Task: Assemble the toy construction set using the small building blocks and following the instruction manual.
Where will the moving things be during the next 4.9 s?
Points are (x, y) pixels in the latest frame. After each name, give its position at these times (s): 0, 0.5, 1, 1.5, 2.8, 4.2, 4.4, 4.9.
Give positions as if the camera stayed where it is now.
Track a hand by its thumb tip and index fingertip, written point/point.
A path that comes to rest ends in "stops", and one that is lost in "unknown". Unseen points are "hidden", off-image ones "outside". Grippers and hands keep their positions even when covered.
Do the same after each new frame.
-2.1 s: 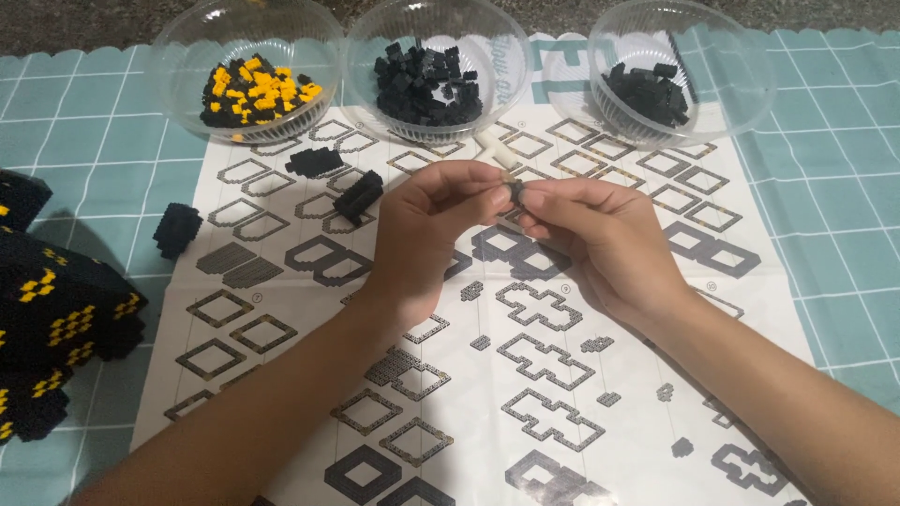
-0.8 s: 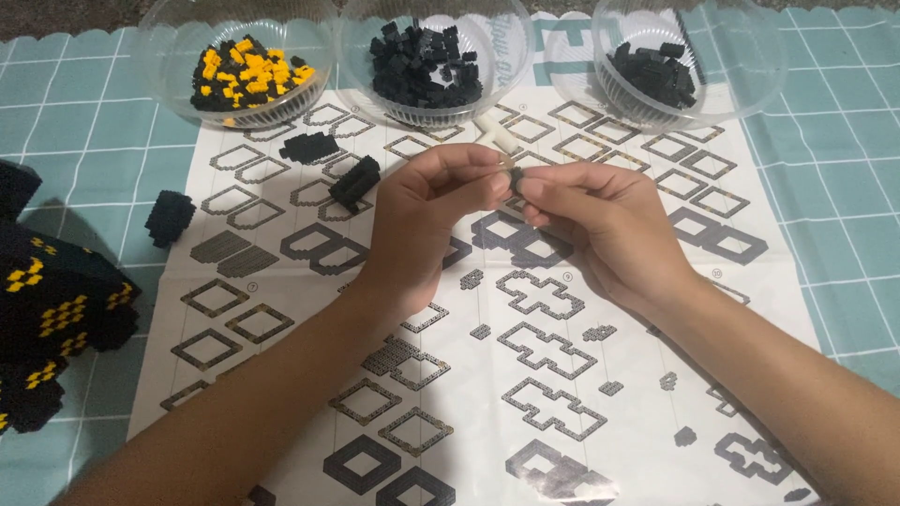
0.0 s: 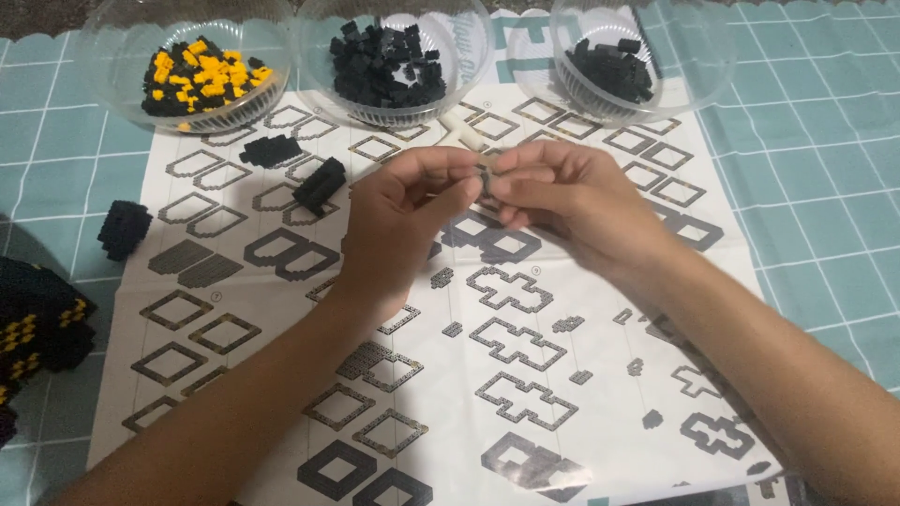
small white plastic hammer: (460, 132) (460, 132) (456, 146) (476, 166) (498, 175) (508, 181) (508, 175) (515, 192)
left hand: (473, 184)/(472, 162) (410, 187)/(407, 148) (412, 172)/(419, 168) (411, 235)/(424, 182) (414, 239)/(433, 186) (412, 248)/(438, 193) stops
right hand: (498, 186)/(481, 177) (513, 200)/(496, 187) (507, 192)/(492, 159) (513, 199)/(504, 158) (518, 198)/(514, 143) (517, 199)/(512, 150) stops

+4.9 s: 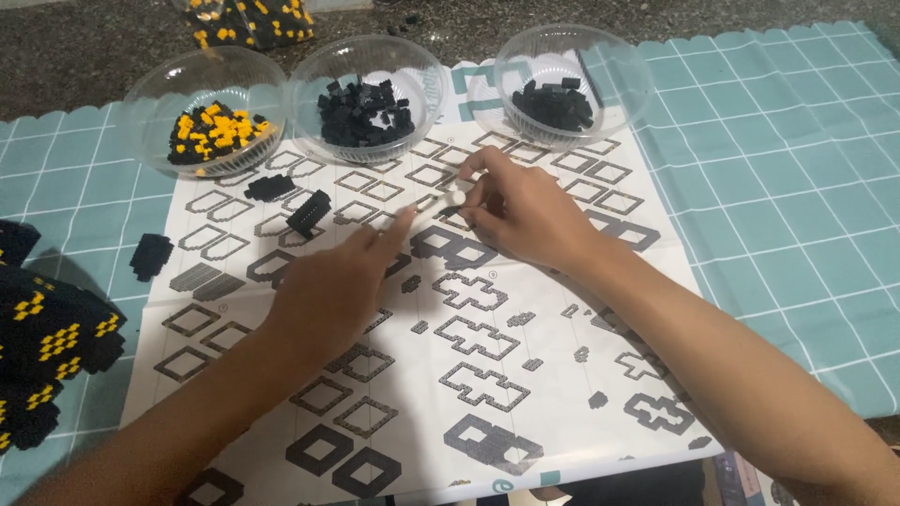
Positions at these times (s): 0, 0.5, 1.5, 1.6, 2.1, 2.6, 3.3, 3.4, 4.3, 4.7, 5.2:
small white plastic hammer: (437, 205) (425, 193) (404, 199) (403, 186) stops
tiny black block assembly: (453, 212) (448, 209) (464, 192) (454, 191) (445, 207) (437, 217) (437, 208) (438, 211) (442, 205) (441, 203) (435, 216)
left hand: (382, 256)/(400, 216) (377, 256)/(396, 212) (375, 217)/(384, 195) (401, 217)/(409, 194) (439, 217)/(435, 180) (426, 208)/(432, 180) (420, 204)/(428, 184) (422, 203)/(430, 186) (428, 206)/(431, 187) stops
right hand: (471, 215)/(463, 180) (471, 218)/(463, 180) (454, 208)/(446, 196) (455, 209)/(446, 197) (447, 211)/(444, 197) (439, 231)/(438, 210) (444, 213)/(433, 196) (447, 212)/(433, 195) (450, 219)/(434, 190) (454, 208)/(445, 182) (434, 224)/(430, 182)

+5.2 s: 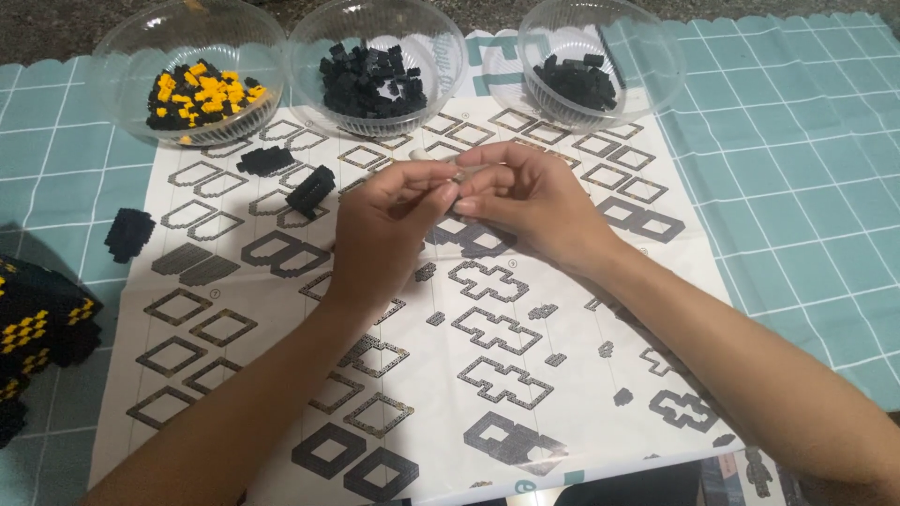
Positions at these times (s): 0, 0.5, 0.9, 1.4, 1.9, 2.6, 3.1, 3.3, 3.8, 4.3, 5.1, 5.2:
tiny black block assembly: (456, 201) (451, 185) (452, 185) (459, 189) (468, 188) (459, 185) (460, 188) (456, 191) (454, 194) (447, 205) (470, 172) (469, 175)
left hand: (449, 189)/(454, 176) (442, 182)/(446, 167) (453, 198)/(443, 168) (457, 202)/(439, 179) (451, 195)/(466, 171) (446, 183)/(459, 168) (450, 201)/(451, 181) (451, 201)/(449, 185) (452, 202)/(447, 189) (432, 204)/(436, 181) (427, 179)/(438, 169) (427, 176)/(436, 163)
right hand: (455, 210)/(449, 163) (455, 205)/(457, 151) (469, 192)/(459, 166) (474, 197)/(464, 179) (482, 184)/(455, 189) (465, 187)/(458, 215) (471, 184)/(471, 224) (470, 184)/(471, 228) (466, 188)/(463, 235) (455, 206)/(454, 252) (485, 174)/(451, 170) (481, 178)/(446, 173)

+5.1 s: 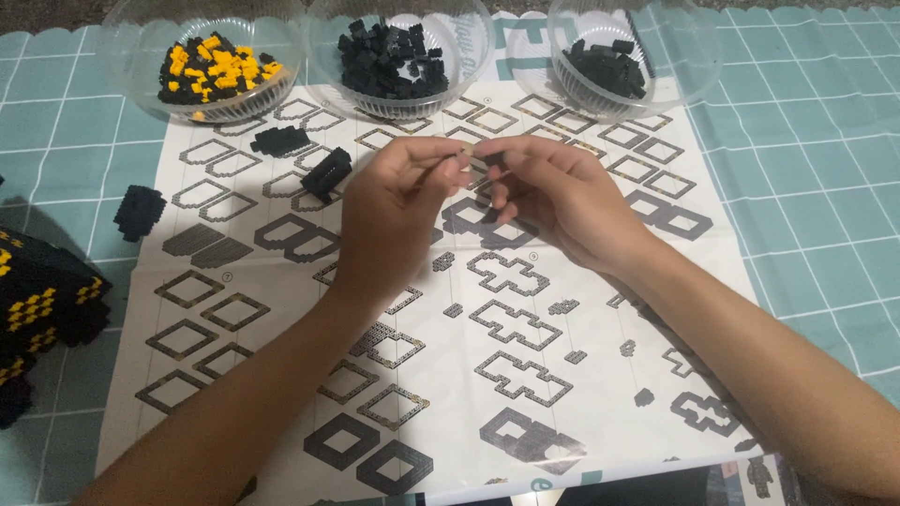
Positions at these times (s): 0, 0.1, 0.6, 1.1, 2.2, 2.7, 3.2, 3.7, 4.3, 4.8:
tiny black block assembly: (494, 160) (493, 163) (477, 173) (476, 177) (477, 179) (480, 184) (478, 176) (481, 181) (483, 185) (480, 189)
left hand: (451, 166)/(461, 156) (452, 162)/(460, 149) (455, 165)/(466, 152) (464, 169)/(467, 160) (466, 177)/(467, 161) (470, 181)/(470, 164) (465, 168)/(472, 157) (471, 177)/(474, 160) stops
right hand: (510, 163)/(473, 157) (506, 166)/(469, 160) (493, 171)/(470, 164) (492, 177)/(471, 170) (493, 178)/(471, 172) (493, 184)/(472, 174) (500, 175)/(479, 163) (496, 181)/(479, 173) (489, 187)/(481, 175) (485, 191)/(481, 180)

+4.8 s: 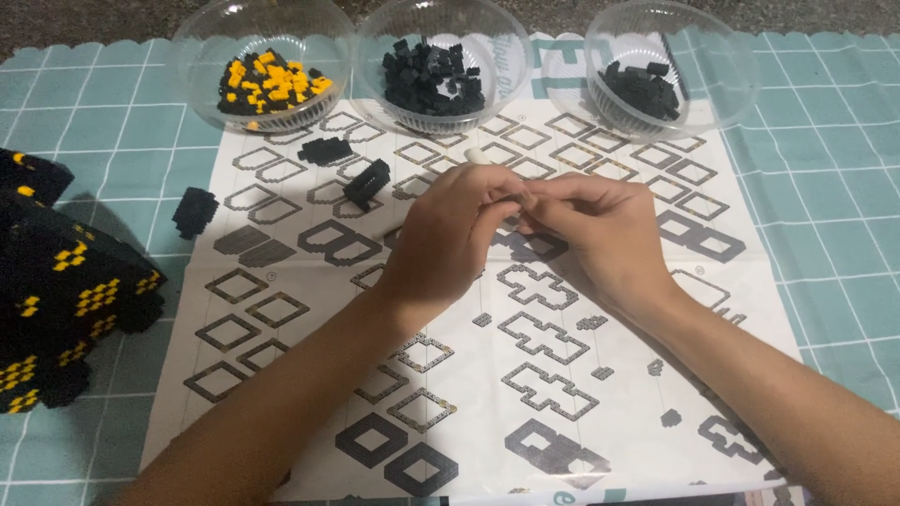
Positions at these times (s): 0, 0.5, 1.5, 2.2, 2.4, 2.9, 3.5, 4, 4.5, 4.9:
tiny black block assembly: (519, 205) (523, 186) (526, 189) (518, 197) (516, 200) (521, 206) (510, 186) (510, 205) (508, 208) (505, 216)
left hand: (513, 196)/(519, 183) (521, 193)/(518, 187) (527, 204)/(519, 182) (528, 205)/(529, 207) (525, 211)/(527, 182) (529, 215)/(513, 192) (520, 185)/(526, 180) (496, 199)/(511, 182) (494, 205)/(494, 190) (494, 215)/(492, 199)
right hand: (523, 207)/(520, 196) (526, 184)/(512, 179) (536, 188)/(524, 192) (519, 204)/(499, 227) (523, 196)/(520, 246) (526, 196)/(532, 238) (524, 199)/(509, 235) (516, 214)/(510, 244) (511, 223)/(509, 248) (507, 234)/(505, 260)

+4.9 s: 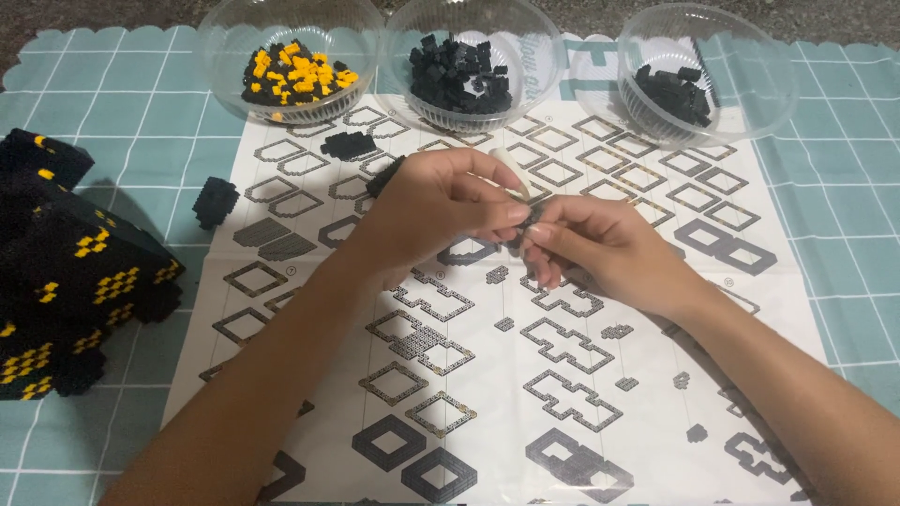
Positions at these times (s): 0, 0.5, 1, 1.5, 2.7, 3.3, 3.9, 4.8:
small white plastic hammer: (505, 163) (505, 163) (505, 163) (505, 163) (539, 171) (545, 154) (561, 167) (547, 192)
thin prying pin: (508, 193) (508, 195) (514, 202) hidden (597, 163) (598, 162) hidden hidden
left hand: (522, 213)/(518, 197) (525, 217)/(521, 201) (524, 228)/(527, 204) (517, 219)/(517, 198) (489, 193)/(497, 201) (498, 188)/(506, 183) (496, 206)/(514, 189) (486, 210)/(494, 210)
right hand: (533, 233)/(530, 260) (532, 233)/(528, 262) (534, 236)/(522, 262) (530, 244)/(526, 201) (555, 226)/(563, 174) stops

